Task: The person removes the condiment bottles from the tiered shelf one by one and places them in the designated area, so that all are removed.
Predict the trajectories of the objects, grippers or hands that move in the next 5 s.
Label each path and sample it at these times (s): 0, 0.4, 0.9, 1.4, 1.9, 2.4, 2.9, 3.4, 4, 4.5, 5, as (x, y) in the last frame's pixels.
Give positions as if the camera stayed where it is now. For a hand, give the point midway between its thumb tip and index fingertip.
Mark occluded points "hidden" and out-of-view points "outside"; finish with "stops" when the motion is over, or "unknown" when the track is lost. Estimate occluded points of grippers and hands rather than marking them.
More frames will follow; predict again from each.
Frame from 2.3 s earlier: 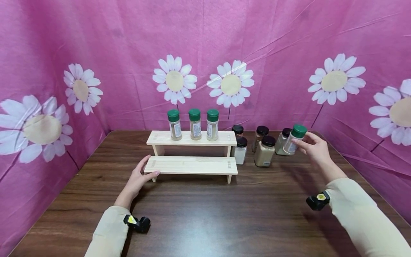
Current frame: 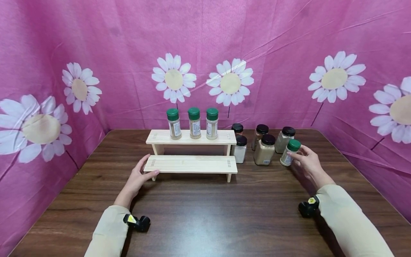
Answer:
right hand: (297, 150) (302, 145) (306, 135) (301, 124) (284, 119) (260, 118) (241, 118) (226, 119) (217, 121) stops

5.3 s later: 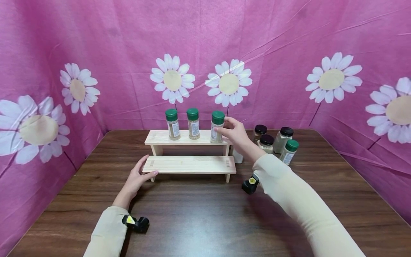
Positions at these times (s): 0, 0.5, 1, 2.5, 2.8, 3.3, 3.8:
green-capped spice bottle: (217, 127) (226, 131) (235, 139) (243, 160) (242, 163) stops
right hand: (220, 124) (229, 128) (239, 136) (247, 159) (245, 161) stops

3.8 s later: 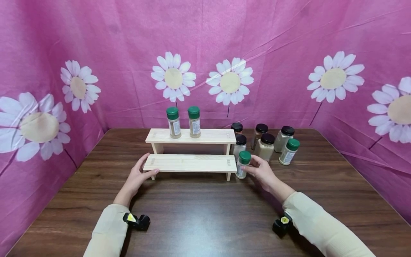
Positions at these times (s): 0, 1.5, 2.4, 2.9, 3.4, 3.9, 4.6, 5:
green-capped spice bottle: (195, 122) (195, 122) (195, 122) (195, 122) (194, 123) (194, 123) (199, 125) (204, 126)
right hand: (246, 163) (242, 126) (212, 120) (202, 120) (197, 119) (196, 119) (200, 122) (206, 122)

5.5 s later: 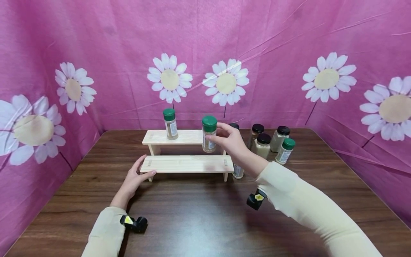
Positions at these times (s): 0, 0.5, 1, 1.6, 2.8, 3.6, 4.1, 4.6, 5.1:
green-capped spice bottle: (209, 134) (221, 143) (237, 147) (257, 144) (269, 155) (266, 163) stops
right hand: (212, 131) (224, 141) (243, 144) (264, 143) (276, 156) (273, 161) (271, 164) (271, 166) (272, 160)

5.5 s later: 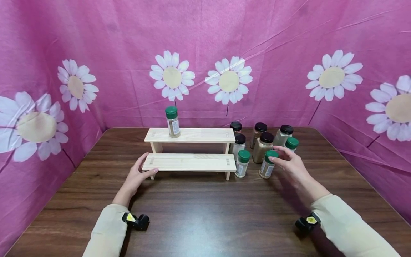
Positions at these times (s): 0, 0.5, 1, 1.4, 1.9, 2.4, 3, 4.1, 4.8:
right hand: (276, 152) (278, 141) (271, 123) (259, 115) (245, 107) (227, 103) (207, 106) (184, 119) (178, 120)

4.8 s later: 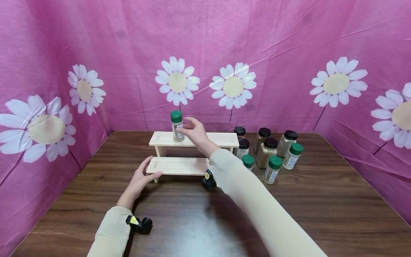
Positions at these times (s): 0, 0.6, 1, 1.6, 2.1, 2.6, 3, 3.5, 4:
green-capped spice bottle: (177, 126) (178, 125) (177, 126) (182, 125) (194, 121) (204, 119) (210, 119) (225, 122) (245, 125)
right hand: (183, 123) (180, 123) (179, 122) (184, 120) (196, 116) (208, 113) (214, 114) (230, 118) (249, 121)

